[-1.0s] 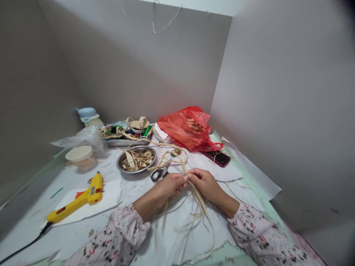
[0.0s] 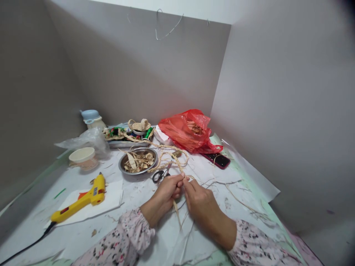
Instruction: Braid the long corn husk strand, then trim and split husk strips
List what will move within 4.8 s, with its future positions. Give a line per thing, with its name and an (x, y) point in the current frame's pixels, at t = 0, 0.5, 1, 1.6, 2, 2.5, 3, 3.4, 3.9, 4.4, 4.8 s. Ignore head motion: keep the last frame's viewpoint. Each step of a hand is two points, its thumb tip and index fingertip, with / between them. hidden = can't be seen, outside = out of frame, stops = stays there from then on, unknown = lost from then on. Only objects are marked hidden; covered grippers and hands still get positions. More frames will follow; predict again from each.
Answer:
single thin corn husk strip: (240, 201) (228, 183) (218, 168) (226, 185) (231, 188) (211, 186) (196, 190) (196, 192) (196, 206) stops
left hand: (187, 173)/(182, 183) (188, 176)/(188, 180) (188, 176)/(188, 180) (188, 176)/(188, 181) (189, 176)/(189, 181) (189, 177)/(189, 183) (190, 176)/(185, 185) (190, 176)/(184, 186) (190, 176)/(183, 186) (189, 175)/(185, 183) (186, 173)/(185, 179)
right hand: (189, 189)/(181, 182) (209, 164)/(211, 169) (220, 172)/(221, 176) (228, 186)/(230, 190) (229, 187)/(233, 190) (205, 171)/(209, 176) (188, 178)/(191, 182) (193, 176)/(192, 170) (188, 179)/(187, 178) (188, 176)/(186, 175) (193, 171)/(192, 164)

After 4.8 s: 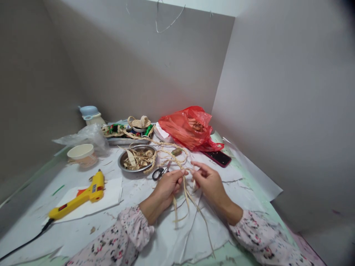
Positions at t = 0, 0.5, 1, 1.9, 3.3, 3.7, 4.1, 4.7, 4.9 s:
single thin corn husk strip: (197, 208) (198, 212) (198, 216) (191, 227) hidden hidden hidden hidden hidden
left hand: (187, 170)/(186, 177) (191, 174)/(189, 183) (191, 177)/(190, 186) (186, 177)/(187, 184) (186, 170)/(185, 169) (189, 176)/(191, 185) (192, 172)/(192, 184) (190, 174)/(186, 184) (187, 173)/(185, 183)
right hand: (194, 169)/(192, 162) (194, 172)/(187, 169) (190, 177)/(188, 179) (193, 176)/(192, 180) (196, 171)/(197, 176) (192, 174)/(192, 177) (192, 174)/(192, 180) (191, 176)/(191, 181) (190, 177)/(190, 182)

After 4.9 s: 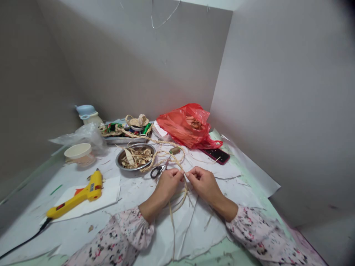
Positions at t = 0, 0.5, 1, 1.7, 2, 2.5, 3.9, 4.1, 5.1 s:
left hand: (185, 171)/(182, 181) (186, 170)/(182, 179) (190, 174)/(188, 181) (186, 176)/(187, 184) (186, 175)/(186, 183) (193, 187)/(194, 194) (194, 175)/(191, 186) (191, 175)/(187, 185) (185, 171)/(179, 177)
right hand: (188, 174)/(188, 179) (186, 183)/(184, 183) (195, 165)/(188, 166) (189, 172)/(188, 176) (190, 171)/(190, 176) (192, 166)/(192, 172) (187, 172)/(189, 180) (187, 173)/(187, 178) (187, 178)/(186, 178)

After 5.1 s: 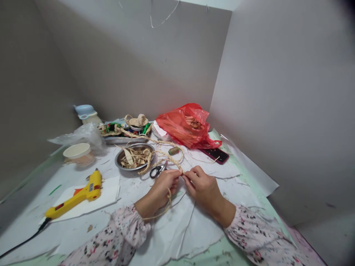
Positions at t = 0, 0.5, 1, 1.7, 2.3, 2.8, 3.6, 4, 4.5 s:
long braided corn husk strand: (169, 155) (169, 153) (172, 151) (175, 144) (176, 143) (173, 145) (173, 144) (174, 142) (176, 143)
left hand: (184, 171)/(178, 177) (185, 169)/(178, 180) (189, 172)/(187, 181) (191, 175)/(187, 185) (194, 175)/(188, 185) (185, 177)/(183, 185) (180, 174)/(181, 182) (184, 177)/(187, 183) (188, 180)/(189, 189)
right hand: (186, 178)/(185, 178) (184, 182)/(181, 181) (193, 165)/(187, 166) (187, 169)/(186, 175) (188, 181)/(181, 180) (184, 176)/(186, 181) (187, 173)/(187, 177) (188, 168)/(187, 174) (191, 161)/(190, 171)

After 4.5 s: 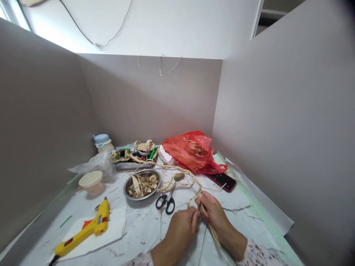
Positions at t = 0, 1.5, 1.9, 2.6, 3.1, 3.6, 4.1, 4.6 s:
long braided corn husk strand: (184, 171) (180, 175) (177, 176) (176, 175) (183, 178) (184, 173) (179, 173) (183, 172)
left hand: (197, 212)/(199, 224) (194, 206)/(191, 218) (192, 203)/(192, 214) (193, 200)/(191, 211) (201, 209)/(195, 221) (198, 204)/(197, 217) (196, 202)/(198, 211) (184, 194)/(191, 200)
right hand: (199, 192)/(199, 202) (193, 205)/(192, 212) (196, 205)/(194, 210) (194, 205)/(192, 203) (195, 199)/(198, 208) (197, 198)/(194, 204) (194, 204)/(191, 209) (202, 197)/(197, 200)

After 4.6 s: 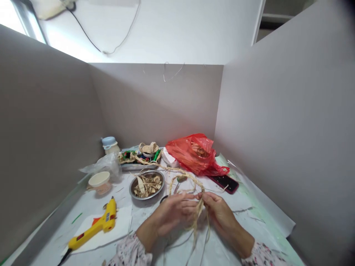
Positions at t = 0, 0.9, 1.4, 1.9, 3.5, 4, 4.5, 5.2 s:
long braided corn husk strand: (186, 174) (188, 181) (173, 158) (163, 169) (155, 167) stops
bundle of corn husk strips: hidden hidden hidden (196, 153) (196, 153) (197, 149) (197, 151) (213, 157)
left hand: (187, 193)/(194, 199) (166, 141)/(167, 138) (157, 103)/(160, 102) (157, 136)/(155, 134) unknown
right hand: (204, 196)/(199, 199) (229, 243)/(227, 252) (194, 212)/(193, 223) (180, 199)/(182, 209) (199, 163)/(201, 161) (200, 153)/(197, 147) (198, 151)/(198, 151) (222, 162)/(218, 160)

